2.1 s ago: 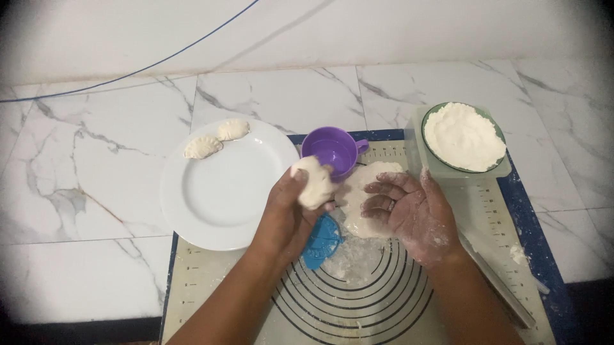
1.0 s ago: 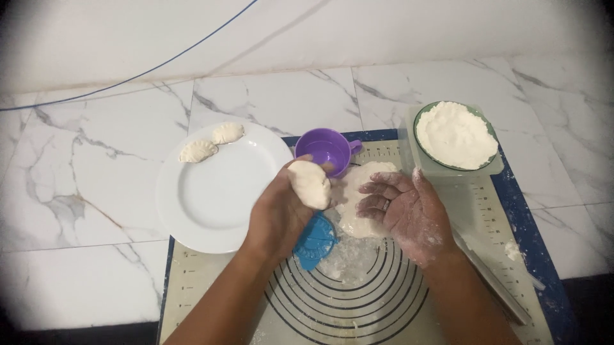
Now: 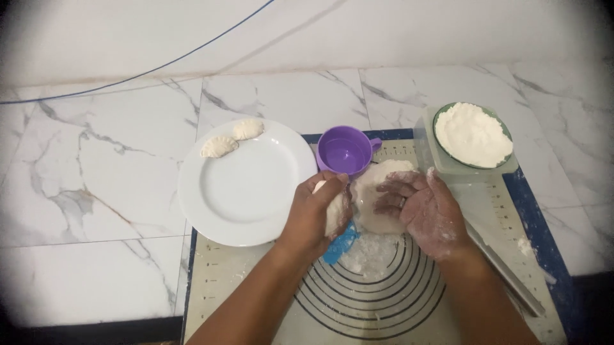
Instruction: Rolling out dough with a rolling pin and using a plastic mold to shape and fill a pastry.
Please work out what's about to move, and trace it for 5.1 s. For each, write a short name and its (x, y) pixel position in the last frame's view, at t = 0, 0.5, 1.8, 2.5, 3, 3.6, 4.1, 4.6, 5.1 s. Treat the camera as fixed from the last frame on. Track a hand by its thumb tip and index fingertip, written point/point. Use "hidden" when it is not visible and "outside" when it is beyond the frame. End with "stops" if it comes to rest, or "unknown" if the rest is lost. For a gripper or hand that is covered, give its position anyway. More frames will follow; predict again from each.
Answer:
smooth dough ball: (333, 211) (352, 189) (410, 220) (411, 196) (404, 195) (421, 214) (418, 216) (406, 203) (413, 223)
left hand: (343, 175)/(343, 187) (344, 186)/(356, 167) (372, 188)/(379, 179) (372, 192)/(380, 183) (371, 191)/(377, 185) stops
right hand: (437, 171)/(394, 174) (418, 191)/(387, 189) (408, 185)/(407, 202) (436, 164)/(408, 174) (422, 175)/(392, 180) (420, 178)/(412, 200) (417, 181)/(413, 204) (412, 191)/(408, 179) (404, 192)/(413, 203)

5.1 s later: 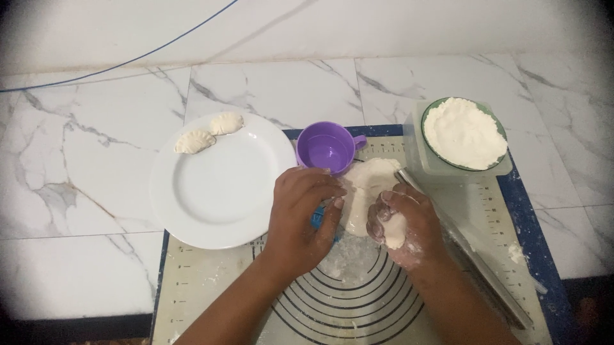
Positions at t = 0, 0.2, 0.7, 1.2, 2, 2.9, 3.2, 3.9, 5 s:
smooth dough ball: (394, 230) (393, 217) (398, 217) (401, 214) (390, 227) (391, 224) (377, 197) (392, 225) (399, 219)
left hand: (337, 196)/(346, 192) (338, 197)/(347, 193) (332, 192)/(341, 188) (335, 194)/(343, 192) (334, 193)/(343, 190) (334, 195)/(343, 191) (333, 194)/(343, 190) (335, 194)/(343, 191) (355, 213)/(361, 198)
right hand: (387, 196)/(395, 208) (397, 184)/(391, 198) (410, 179)/(390, 196) (410, 182)/(397, 195) (391, 186)/(383, 211) (392, 182)/(383, 209) (394, 179)/(376, 167) (392, 180)/(389, 205) (427, 168)/(404, 203)

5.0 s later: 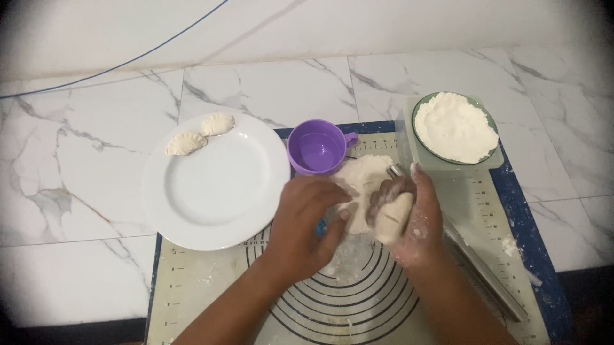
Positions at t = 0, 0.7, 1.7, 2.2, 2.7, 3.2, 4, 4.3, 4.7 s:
smooth dough ball: (392, 218) (355, 194) (379, 184) (404, 173) (407, 190) (410, 204) (409, 208) (385, 200) (395, 204)
small dough lump: hidden hidden (333, 184) (355, 192) stops
left hand: (346, 213)/(351, 198) (356, 214)/(344, 182) (337, 186)/(338, 173) (350, 202)/(353, 179) (345, 201)/(352, 178) (341, 200)/(347, 182) (339, 200)/(344, 185) stops
right hand: (418, 165)/(396, 201) (358, 201)/(363, 181) (395, 176)/(382, 166) (429, 163)/(410, 148) (424, 164)/(411, 167) (419, 162)/(412, 189) (417, 168)/(405, 196) (402, 170)/(377, 174) (427, 156)/(391, 183)

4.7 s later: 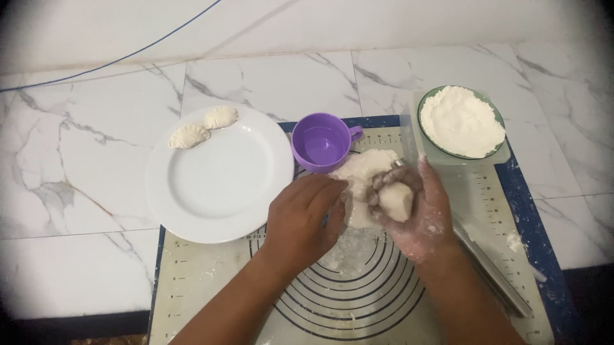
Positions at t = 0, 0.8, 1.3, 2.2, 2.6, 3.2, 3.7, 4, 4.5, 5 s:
smooth dough ball: (396, 201) (386, 188) (416, 213) (408, 207) (402, 192) (406, 217) (403, 205) (393, 199) (358, 202) (342, 193)
left hand: (340, 196)/(344, 183) (339, 195)/(344, 184) (340, 197)/(345, 185) (340, 196)/(344, 185) (340, 195)/(344, 185) (340, 196)/(344, 185) (340, 196)/(344, 185) (341, 196)/(346, 183) (361, 215)/(364, 181) (343, 189)/(351, 177)
right hand: (429, 153)/(392, 180) (404, 164)/(385, 165) (436, 162)/(421, 202) (419, 164)/(405, 193) (429, 163)/(400, 166) (418, 160)/(407, 206) (422, 158)/(398, 184) (422, 173)/(398, 169) (382, 186)/(368, 163) (344, 216)/(350, 165)

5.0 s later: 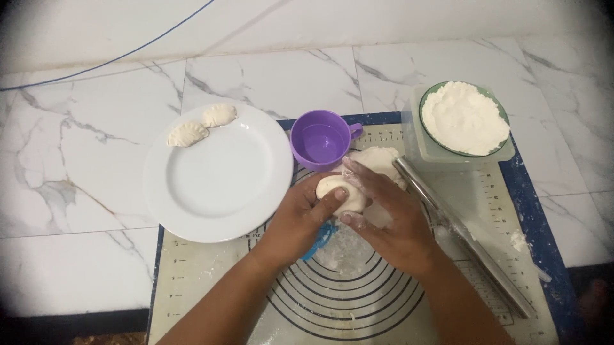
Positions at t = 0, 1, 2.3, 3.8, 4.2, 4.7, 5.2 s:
smooth dough ball: (341, 194) (358, 221) (414, 207) (392, 194) (396, 209) (388, 189) (397, 205)
left hand: (342, 190)/(350, 178) (366, 216)/(369, 211) (324, 177)/(331, 178) stops
right hand: (343, 217)/(349, 165) (338, 241)/(350, 194) (428, 161)/(421, 192) (397, 168)/(386, 165) (402, 163)/(399, 194) (405, 162)/(385, 159) (409, 157)/(399, 190)

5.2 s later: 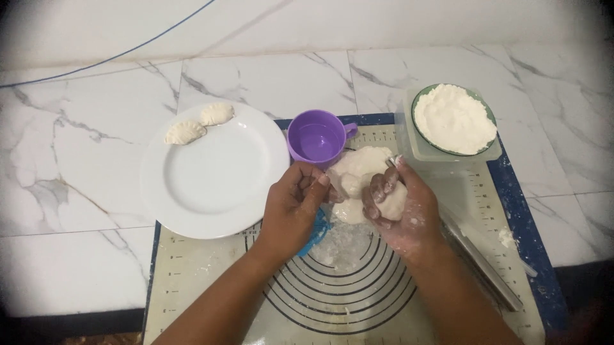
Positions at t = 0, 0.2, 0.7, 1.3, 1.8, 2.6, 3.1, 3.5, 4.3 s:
smooth dough ball: (392, 201) (374, 193) (405, 202) (400, 206) (399, 194) (399, 207) (381, 188) (408, 203) (385, 185)
left hand: (322, 177)/(329, 178) (321, 177)/(328, 177) (323, 178)/(329, 179) (323, 181)/(328, 183) (324, 179)/(329, 181) (323, 176)/(329, 180) (321, 178)/(327, 179) (323, 177)/(329, 181) (344, 189)/(344, 187)
right hand: (404, 156)/(394, 187) (386, 165)/(370, 168) (416, 161)/(402, 185) (419, 163)/(398, 196) (431, 156)/(401, 177) (419, 154)/(398, 192) (394, 162)/(382, 168) (422, 161)/(399, 189) (375, 188)/(382, 164)

